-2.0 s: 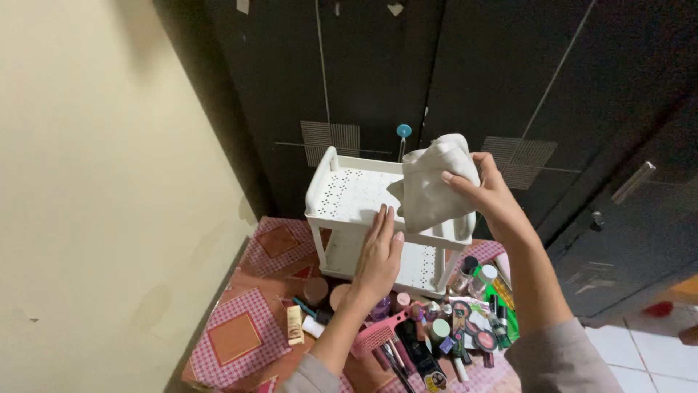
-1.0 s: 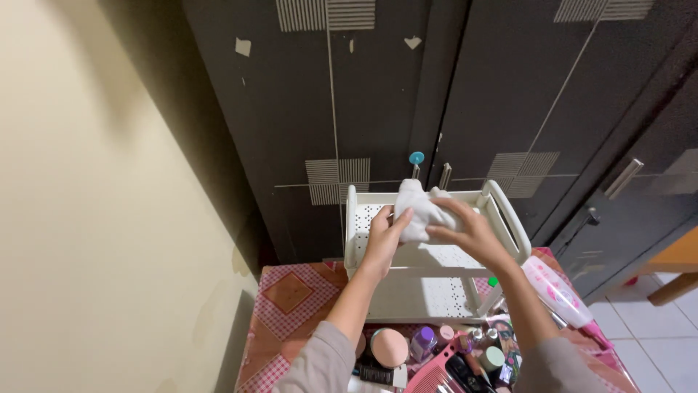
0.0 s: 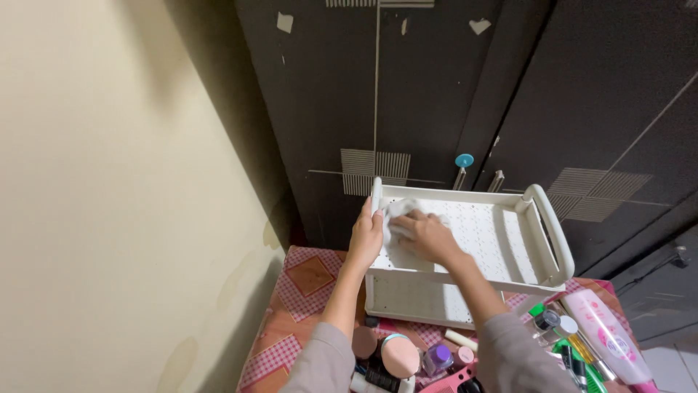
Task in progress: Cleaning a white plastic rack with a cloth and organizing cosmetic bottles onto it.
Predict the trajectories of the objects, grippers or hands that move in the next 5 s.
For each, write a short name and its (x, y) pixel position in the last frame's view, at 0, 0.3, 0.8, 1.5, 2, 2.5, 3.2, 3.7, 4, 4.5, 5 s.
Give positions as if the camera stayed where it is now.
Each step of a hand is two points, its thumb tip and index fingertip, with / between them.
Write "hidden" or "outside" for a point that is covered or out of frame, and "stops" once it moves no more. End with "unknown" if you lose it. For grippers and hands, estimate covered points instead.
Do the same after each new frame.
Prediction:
white cloth: (401, 221) (413, 224) (404, 220) (401, 203) (452, 213) (409, 197) (406, 232) (422, 214) (401, 237) (405, 235) (408, 242)
left hand: (379, 210)/(371, 196) (380, 210)/(372, 196) (379, 208)/(370, 196) (376, 209)/(373, 198) (375, 209)/(371, 197) (377, 200)/(372, 196) (379, 201)/(371, 188) (377, 198)/(372, 185) (376, 196)/(371, 183) (378, 197)/(374, 185) (378, 204)/(371, 190)
right hand: (402, 243)/(395, 220) (417, 232)/(411, 216) (407, 233)/(397, 223) (405, 209)/(395, 190) (416, 215)/(424, 207) (388, 216)/(387, 198) (400, 235)/(385, 224) (387, 225)/(381, 210) (407, 258)/(390, 254) (397, 257)/(385, 240) (409, 263)/(384, 257)

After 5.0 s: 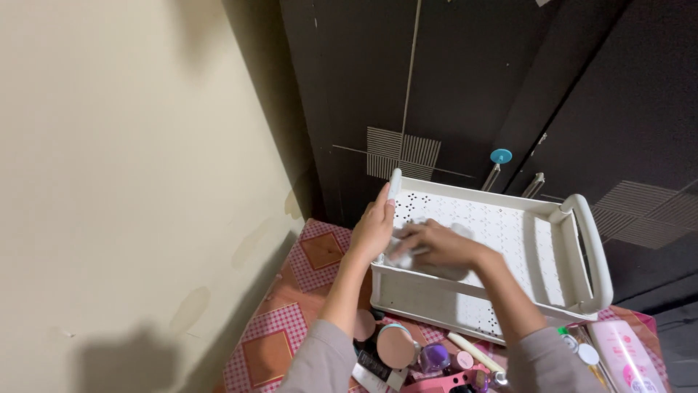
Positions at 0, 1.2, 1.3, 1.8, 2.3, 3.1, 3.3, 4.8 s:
white cloth: (417, 247) (424, 222) (427, 220) (415, 221) (413, 234) (406, 236) (423, 243) (414, 221)
left hand: (390, 200)/(386, 183) (384, 206)/(379, 193) (383, 208)/(379, 197) (381, 210)/(377, 197) (380, 211)/(376, 200) (379, 209)/(378, 196) (379, 208)/(378, 197) (382, 203)/(377, 195)
right hand: (415, 269)/(389, 258) (408, 208)/(404, 190) (401, 209)/(399, 191) (411, 207)/(403, 192) (401, 211)/(409, 205) (394, 210)/(390, 201) (403, 224)/(390, 215) (388, 218)/(380, 199)

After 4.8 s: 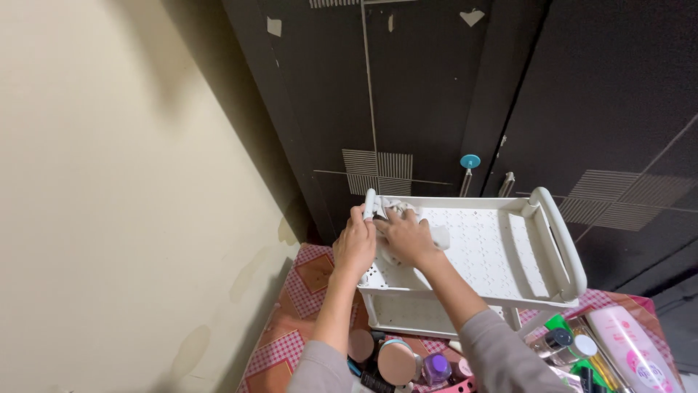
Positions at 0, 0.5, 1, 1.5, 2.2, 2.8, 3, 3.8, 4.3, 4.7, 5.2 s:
white cloth: (404, 231) (490, 225) (431, 245) (409, 235) (441, 214) (517, 213) (483, 224) (474, 239) (469, 244) (476, 242) (505, 219)
left hand: (369, 219)/(363, 211) (371, 217)/(366, 208) (372, 216)/(366, 206) (373, 213)/(368, 202) (379, 213)/(373, 206) (460, 253)/(441, 235) (452, 258)/(441, 239) (449, 260)/(444, 240) (469, 253)/(435, 213) (478, 266)/(437, 216) (481, 268)/(440, 220)
right hand: (377, 233)/(368, 214) (476, 227)/(483, 216) (447, 269)/(434, 253) (408, 261)/(394, 244) (445, 229)/(434, 209) (505, 232)/(519, 209) (495, 247)/(498, 216) (490, 259)/(484, 231) (483, 262)/(482, 233) (485, 263)/(483, 237) (498, 237)/(505, 225)

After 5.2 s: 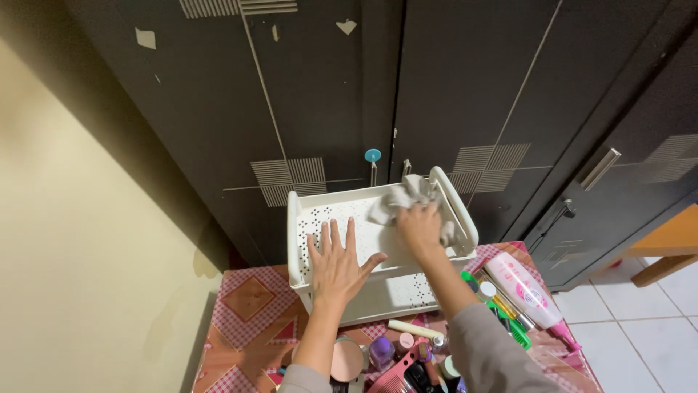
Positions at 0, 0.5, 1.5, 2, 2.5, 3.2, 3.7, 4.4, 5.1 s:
white cloth: (406, 204) (374, 226) (404, 221) (365, 232) (356, 224) (356, 230) (445, 182) (434, 232) (340, 309)
left hand: (387, 256)/(346, 218) (387, 255)/(347, 219) (379, 260)/(343, 215) (378, 269)/(329, 210) (324, 237)/(281, 212) (349, 249)/(298, 215) (422, 267)/(389, 234) (399, 265)/(391, 234) (291, 310)/(276, 284)
right hand: (403, 221)/(407, 210) (382, 242)/(387, 222) (400, 239)/(409, 216) (377, 253)/(370, 224) (354, 249)/(350, 218) (370, 249)/(367, 227) (440, 197)/(437, 175) (430, 267)/(422, 250) (368, 334)/(344, 326)

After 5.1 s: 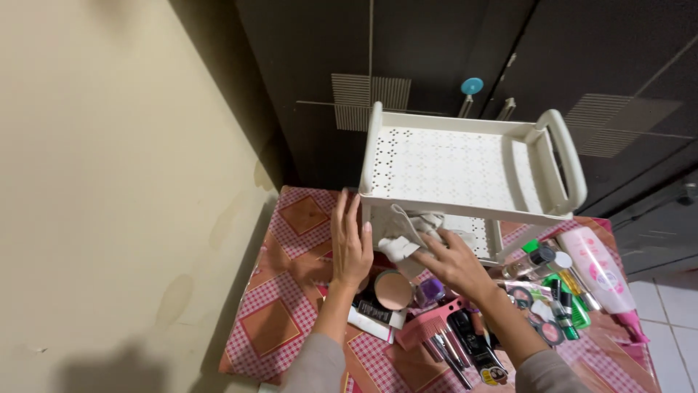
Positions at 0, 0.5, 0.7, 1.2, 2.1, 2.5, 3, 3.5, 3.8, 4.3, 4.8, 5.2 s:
white cloth: (408, 235) (395, 238) (391, 239) (402, 232) (424, 217) (398, 223) (392, 221) (398, 214) (418, 219) (404, 223) (389, 227) (405, 218)
white two-tier plastic rack: (458, 188) (467, 198) (473, 200) (469, 198) (468, 177) (472, 180) (470, 180) (469, 184) (465, 183) (467, 187) (469, 191) (472, 177)
left hand: (366, 222)/(355, 195) (371, 245)/(361, 240) (369, 249)/(362, 245) (367, 252)/(364, 253) (367, 242)/(365, 232) (370, 245)/(366, 240) (371, 244)/(369, 237) (372, 244)/(369, 236) (351, 233)/(355, 220) (368, 225)/(374, 222) (369, 226)/(376, 221) (367, 213)/(368, 208)
right hand: (432, 264)/(410, 250) (416, 233)/(422, 226) (397, 237)/(400, 233) (381, 239)/(370, 229) (439, 226)/(430, 204) (417, 230)/(408, 209) (392, 228)/(395, 202) (409, 221)/(406, 202) (425, 227)/(427, 206) (397, 213)/(400, 203) (397, 231)/(398, 221) (409, 232)/(406, 212)

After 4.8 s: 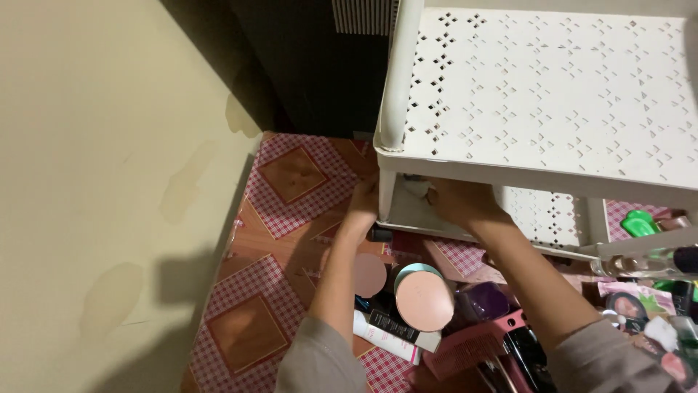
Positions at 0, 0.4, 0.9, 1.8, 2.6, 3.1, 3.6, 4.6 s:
white cloth: (417, 186) (445, 173) (460, 160) outside (423, 80) outside outside (408, 65)
white two-tier plastic rack: (545, 131) (561, 105) (587, 85) outside outside outside outside outside
left hand: (385, 185)/(394, 177) (385, 165)/(385, 159) (363, 152)/(364, 141) (323, 8)/outside outside outside outside outside
right hand: (429, 192)/(430, 177) (451, 194)/(445, 164) (465, 186)/(456, 156) (383, 29)/outside (414, 95)/(409, 73) (365, 13)/outside (392, 16)/outside (390, 122)/(430, 119)

